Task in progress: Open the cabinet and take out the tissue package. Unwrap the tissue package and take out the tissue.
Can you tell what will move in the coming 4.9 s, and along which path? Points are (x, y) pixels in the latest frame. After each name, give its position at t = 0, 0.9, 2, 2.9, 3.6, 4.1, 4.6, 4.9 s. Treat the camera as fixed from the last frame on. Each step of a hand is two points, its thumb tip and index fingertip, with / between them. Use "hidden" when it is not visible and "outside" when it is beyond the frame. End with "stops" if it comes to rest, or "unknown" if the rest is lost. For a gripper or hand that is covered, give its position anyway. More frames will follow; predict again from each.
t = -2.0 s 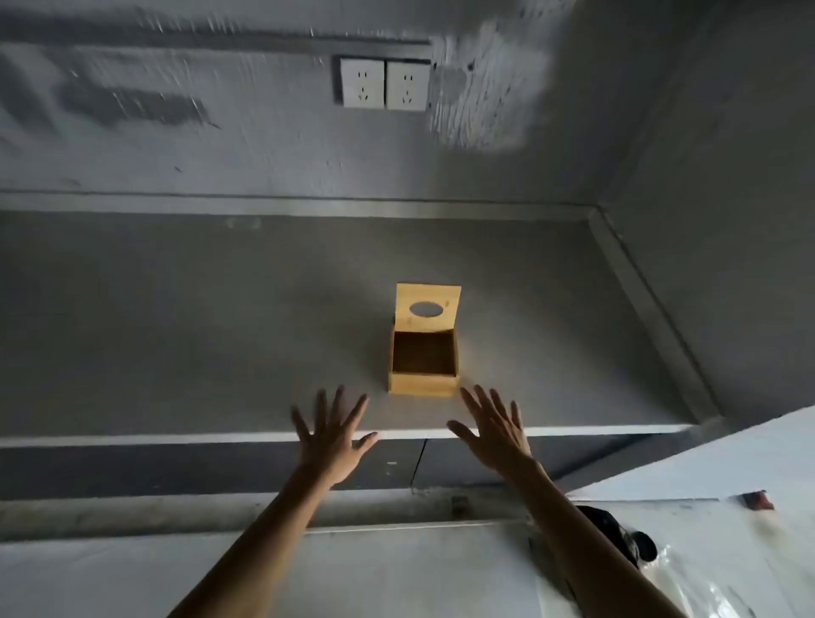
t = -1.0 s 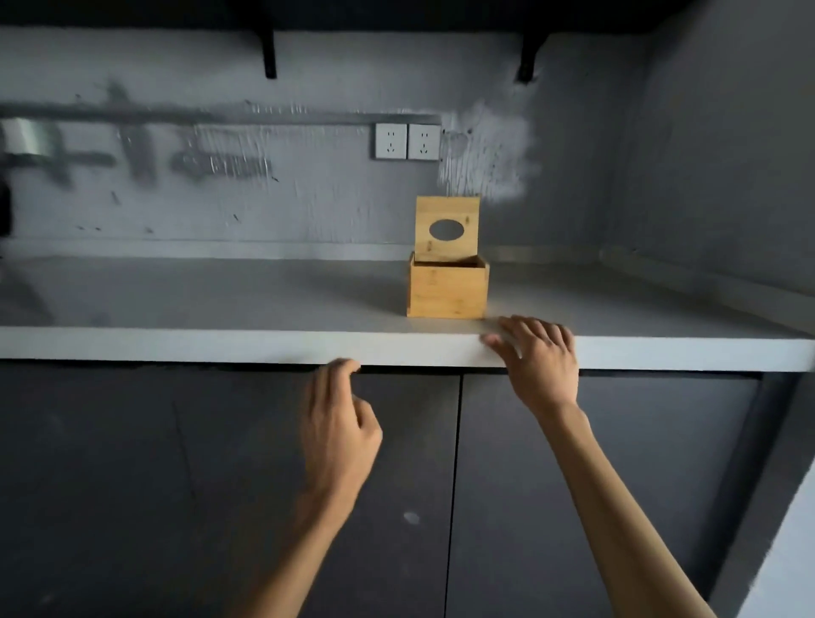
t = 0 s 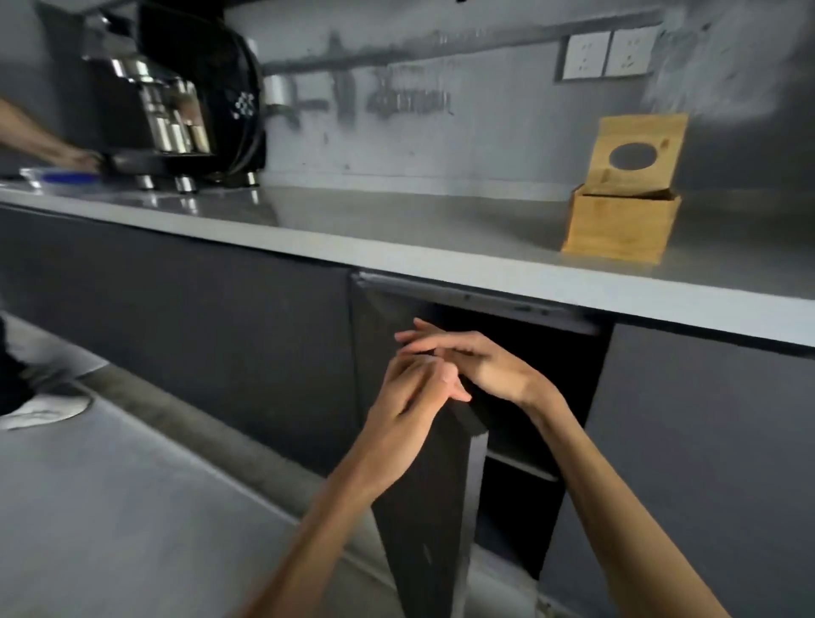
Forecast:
dark gray cabinet door: (418, 459) (249, 450) (219, 419) (264, 460) (346, 414) (474, 235) (545, 139) (545, 139)
clear plastic bag: hidden (414, 375) (410, 374) (371, 398) (525, 353) outside outside outside
white tissue stack: hidden (414, 373) (405, 376) (367, 398) (520, 366) outside outside outside
left hand: (454, 372)/(470, 401) (286, 336)/(239, 325) (320, 312)/(276, 295) (254, 366)/(248, 361) (353, 384)/(327, 383) (642, 235)/(630, 265) outside outside
right hand: (441, 364)/(407, 352) (426, 383)/(427, 384) (412, 368)/(411, 375) (391, 393)/(370, 393) (536, 344)/(514, 363) outside outside outside

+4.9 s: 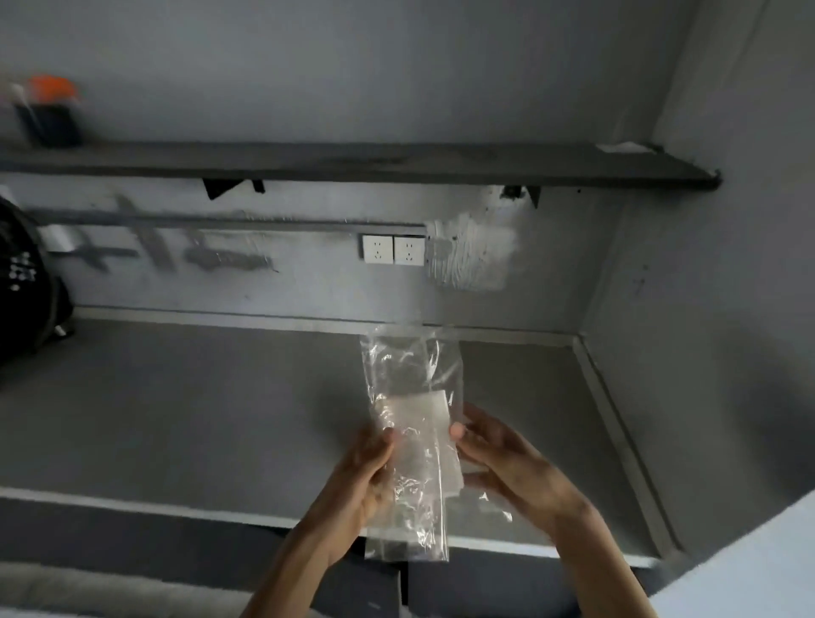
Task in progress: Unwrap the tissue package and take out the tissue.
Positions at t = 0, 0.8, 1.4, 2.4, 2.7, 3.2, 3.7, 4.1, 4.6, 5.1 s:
clear plastic bag: (414, 443) (380, 364) (442, 403) (511, 446) (507, 437) (506, 433) (516, 413) (522, 418) (532, 416) (524, 420)
white tissue stack: (420, 443) (376, 373) (429, 402) (511, 467) (510, 448) (503, 449) (498, 433) (499, 432) (495, 446) (507, 448)
left hand: (398, 442)/(408, 436) (373, 354)/(366, 356) (433, 388)/(425, 371) (485, 399)/(492, 400) (516, 398)/(512, 397) (455, 406)/(462, 405) (471, 399)/(466, 386) (482, 398)/(483, 394) (480, 425)/(486, 415) (481, 419)/(484, 422)
right hand: (450, 430)/(441, 406) (404, 366)/(400, 354) (446, 407)/(442, 409) (551, 494)/(571, 488) (539, 418)/(569, 400) (563, 418)/(568, 412) (577, 400)/(577, 403) (587, 409)/(593, 407) (478, 411)/(484, 407) (479, 405)/(483, 406)

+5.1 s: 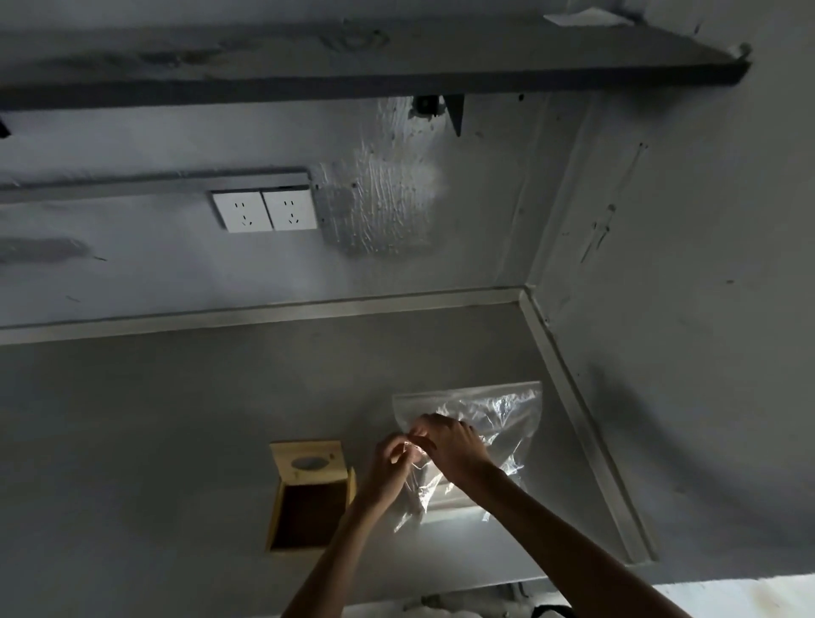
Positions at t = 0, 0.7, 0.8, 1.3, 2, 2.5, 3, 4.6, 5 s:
clear plastic bag: (471, 446) (459, 452) (453, 450) (452, 449) (454, 445) (463, 421) (467, 434) (482, 484) (503, 462)
white tissue stack: (452, 491) (449, 484) (447, 484) (448, 487) (446, 471) (441, 453) (455, 475) (455, 483) hidden
left hand: (415, 451)/(419, 456) (401, 452)/(412, 452) (398, 451)/(407, 455) (400, 446)/(405, 454) (395, 439)/(403, 449) (381, 426)/(370, 423) (503, 395)/(495, 416) (422, 469)/(421, 487) unknown
right hand: (410, 435)/(417, 432) (430, 392)/(431, 396) (443, 364)/(445, 364) (453, 394)/(467, 377) (480, 393)/(486, 371) (504, 350)/(497, 346) (494, 373)/(495, 374) (463, 454)/(465, 461) (445, 485)/(442, 449)

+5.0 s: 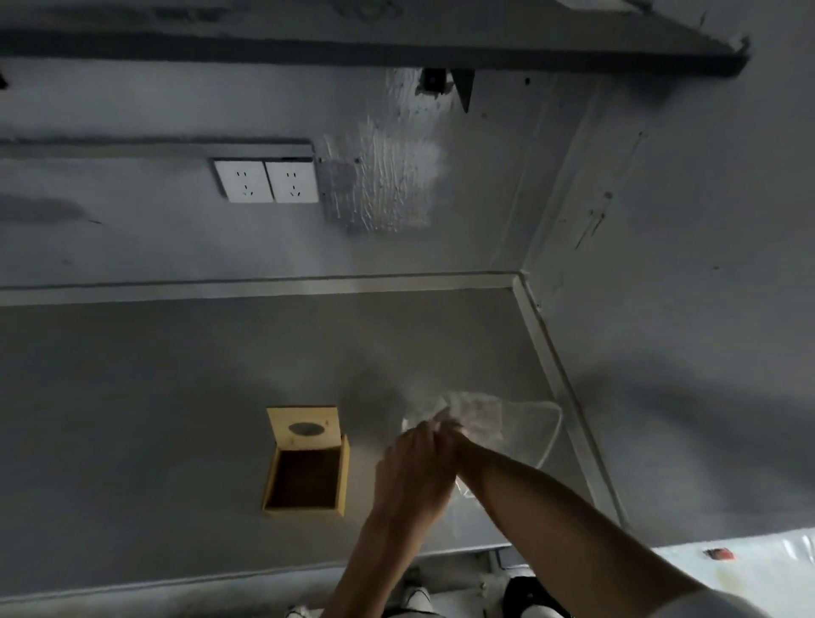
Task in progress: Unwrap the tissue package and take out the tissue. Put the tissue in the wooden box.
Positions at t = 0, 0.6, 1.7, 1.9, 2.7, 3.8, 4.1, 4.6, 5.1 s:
clear plastic bag: (490, 433) (486, 440) (441, 476) (414, 473) (215, 358) (228, 395) stops
white tissue stack: hidden hidden (437, 444) (390, 430) (257, 353) (308, 396) (294, 392) (397, 390) (431, 431)
right hand: (435, 452)/(433, 420) (426, 443)/(438, 422) (447, 437)/(428, 433) (391, 417)/(371, 410) (255, 348)/(256, 341) (308, 393)/(312, 382) (257, 380)/(325, 332) (403, 401)/(383, 318) (446, 403)/(448, 368)

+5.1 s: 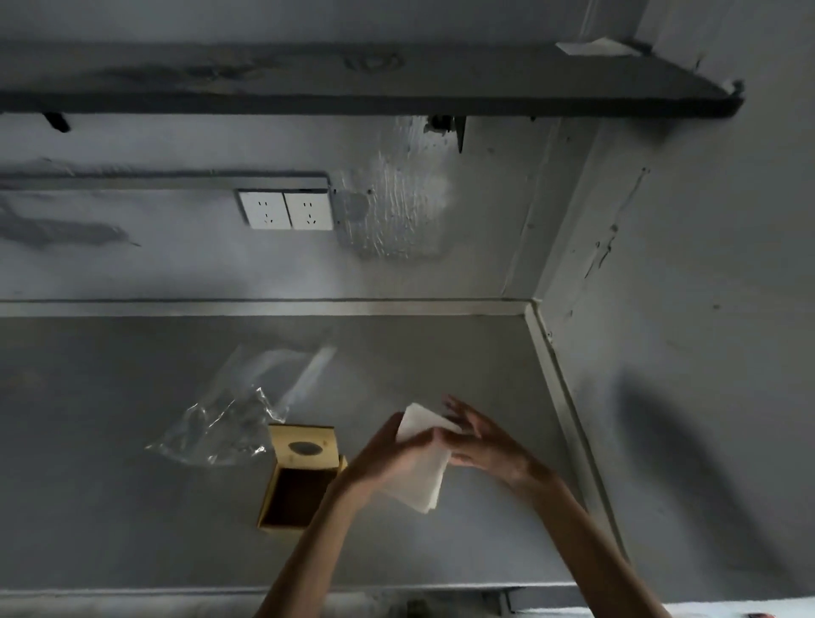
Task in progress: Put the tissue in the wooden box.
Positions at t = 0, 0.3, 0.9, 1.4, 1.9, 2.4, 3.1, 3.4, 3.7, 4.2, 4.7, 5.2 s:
white tissue stack: (420, 459) (418, 456) (437, 483) (439, 488) (444, 549) (446, 549) (434, 552) (440, 541) (394, 493) (295, 502) (300, 508) (296, 510)
left hand: (446, 429)/(440, 421) (421, 409)/(418, 403) (423, 476)/(415, 477) (423, 504)/(419, 476) (418, 567)/(422, 532) (425, 567)/(425, 515) (407, 569)/(424, 530) (402, 550)/(405, 512) (256, 509)/(259, 480) (254, 524)/(273, 501) (265, 517)/(275, 493) (261, 517)/(273, 493)
right hand: (434, 432)/(444, 396) (439, 457)/(433, 440) (453, 487)/(463, 477) (462, 513)/(469, 484) (460, 574)/(472, 510) (456, 591)/(478, 517) (442, 592)/(435, 538) (453, 552)/(456, 519) (384, 502)/(409, 473) (300, 493)/(291, 470) (296, 509)/(300, 488) (293, 505)/(298, 482)

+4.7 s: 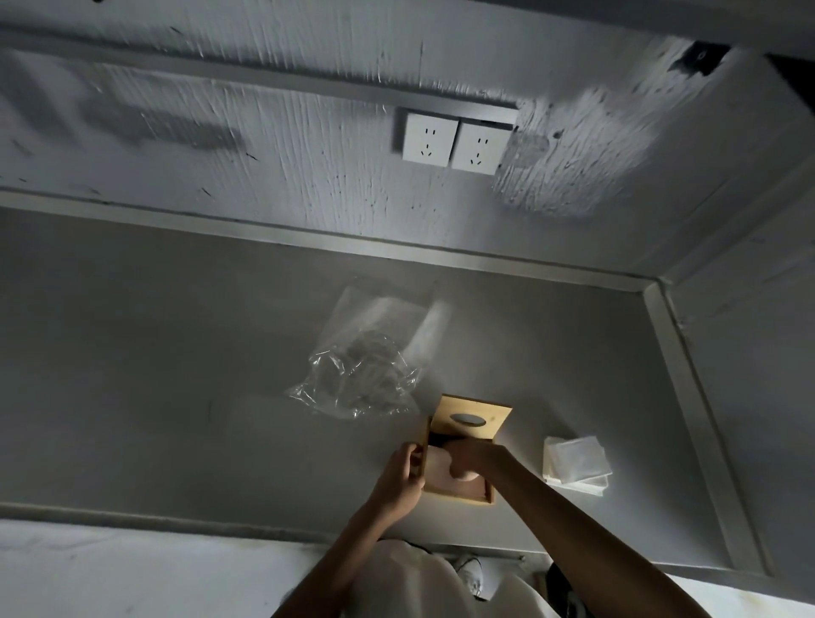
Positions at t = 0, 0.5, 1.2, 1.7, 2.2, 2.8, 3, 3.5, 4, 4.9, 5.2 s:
white tissue stack: (577, 464) (577, 464) (577, 464) (577, 464) (571, 462) (588, 479) (590, 482) (593, 482) (587, 475) (589, 491) (592, 508)
left hand: (420, 478)/(421, 453) (417, 478)/(424, 455) (422, 480)/(427, 458) (457, 485)/(480, 470) (571, 460)/(539, 429) (579, 496)/(564, 446) (566, 492)/(566, 443) (577, 496)/(574, 451) (566, 487)/(569, 448) (574, 490)/(576, 465) (578, 501)/(571, 473)
right hand: (454, 476)/(443, 450) (452, 472)/(443, 445) (427, 465)/(430, 441) (523, 474)/(500, 458) (585, 463)/(591, 460) (604, 512)/(604, 466) (604, 512)/(604, 473) (597, 509)/(631, 456) (602, 501)/(617, 461) (602, 497)/(593, 468) (597, 506)/(579, 467)

